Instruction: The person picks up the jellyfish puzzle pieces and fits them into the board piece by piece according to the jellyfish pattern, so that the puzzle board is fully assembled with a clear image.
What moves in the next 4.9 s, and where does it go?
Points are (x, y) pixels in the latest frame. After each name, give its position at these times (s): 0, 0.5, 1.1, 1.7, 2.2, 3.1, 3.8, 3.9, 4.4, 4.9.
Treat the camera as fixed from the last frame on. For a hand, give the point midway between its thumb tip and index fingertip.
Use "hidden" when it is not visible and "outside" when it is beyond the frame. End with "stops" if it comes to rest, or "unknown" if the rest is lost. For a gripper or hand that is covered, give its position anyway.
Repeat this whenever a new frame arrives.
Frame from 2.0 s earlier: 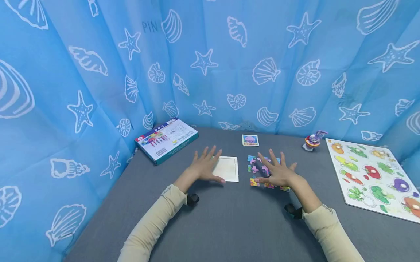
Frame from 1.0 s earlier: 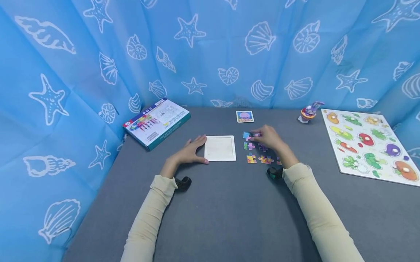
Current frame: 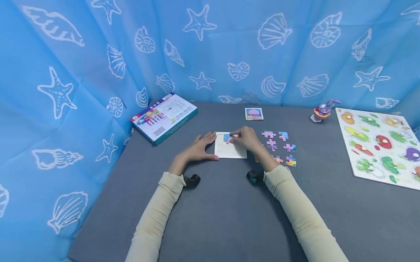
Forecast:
pink jellyfish head edge puzzle piece: (268, 134) (268, 134) (268, 134) (268, 134) (268, 134) (235, 134) (228, 137) stops
right hand: (234, 136) (227, 137) (241, 133) (276, 133) (276, 134) (244, 134) (235, 137) (235, 137) (245, 133) (289, 133)

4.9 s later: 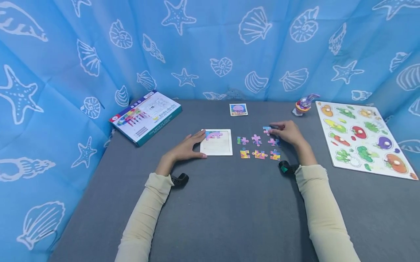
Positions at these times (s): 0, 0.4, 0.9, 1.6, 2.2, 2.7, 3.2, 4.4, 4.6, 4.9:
blue and pink corner puzzle piece: (268, 130) (267, 130) (267, 128) (227, 131) (225, 133) (224, 133) (224, 133) (224, 133) (224, 133) hidden
green and pink edge puzzle piece: (243, 140) (243, 140) (243, 140) (243, 140) hidden hidden (241, 139) (239, 138) (231, 137) (214, 139)
right hand: (273, 128) (274, 130) (274, 128) (233, 130) (227, 134) (227, 134) (245, 133) (245, 138) (237, 137) (222, 137)

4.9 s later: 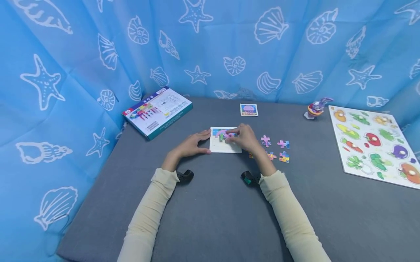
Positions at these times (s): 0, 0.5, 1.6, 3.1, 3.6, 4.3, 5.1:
right hand: (231, 136) (222, 138) (219, 139) (221, 137) (222, 140) (241, 131) (273, 141)

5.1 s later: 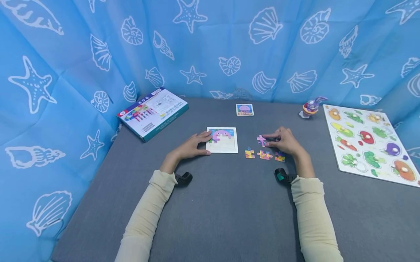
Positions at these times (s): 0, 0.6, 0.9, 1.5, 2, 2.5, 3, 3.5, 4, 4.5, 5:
pink and purple center puzzle piece: (262, 140) (255, 135) (232, 136) (222, 138) stops
pink and blue edge puzzle piece: (279, 143) (279, 143) (279, 143) (279, 143) (279, 143) (279, 143) (279, 143) (280, 143) (280, 143) (278, 139) (254, 136)
right hand: (269, 140) (262, 136) (239, 135) (227, 139) (225, 139) (232, 136) (268, 133) (288, 142) (288, 144) (286, 140) (261, 138)

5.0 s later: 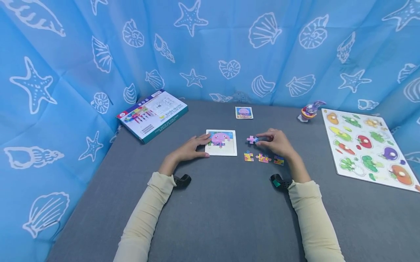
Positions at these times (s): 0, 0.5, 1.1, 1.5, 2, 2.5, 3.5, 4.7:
pink and blue edge puzzle piece: (253, 139) (229, 141) stops
right hand: (260, 141) (236, 142) (232, 141) (231, 142) (232, 143) (232, 143) (246, 147) (254, 156)

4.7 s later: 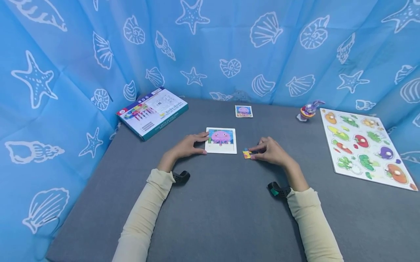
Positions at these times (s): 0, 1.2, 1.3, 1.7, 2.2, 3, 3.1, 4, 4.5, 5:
yellow and orange corner puzzle piece: (247, 154) (212, 147) stops
orange and pink edge puzzle piece: (263, 156) (263, 156) (263, 156) (263, 156) (263, 156) hidden hidden (262, 156) (252, 150) (228, 146)
right hand: (254, 155) (218, 146) (218, 146) (217, 147) (216, 145) (239, 144) (248, 145) (268, 157) (259, 151) (234, 146)

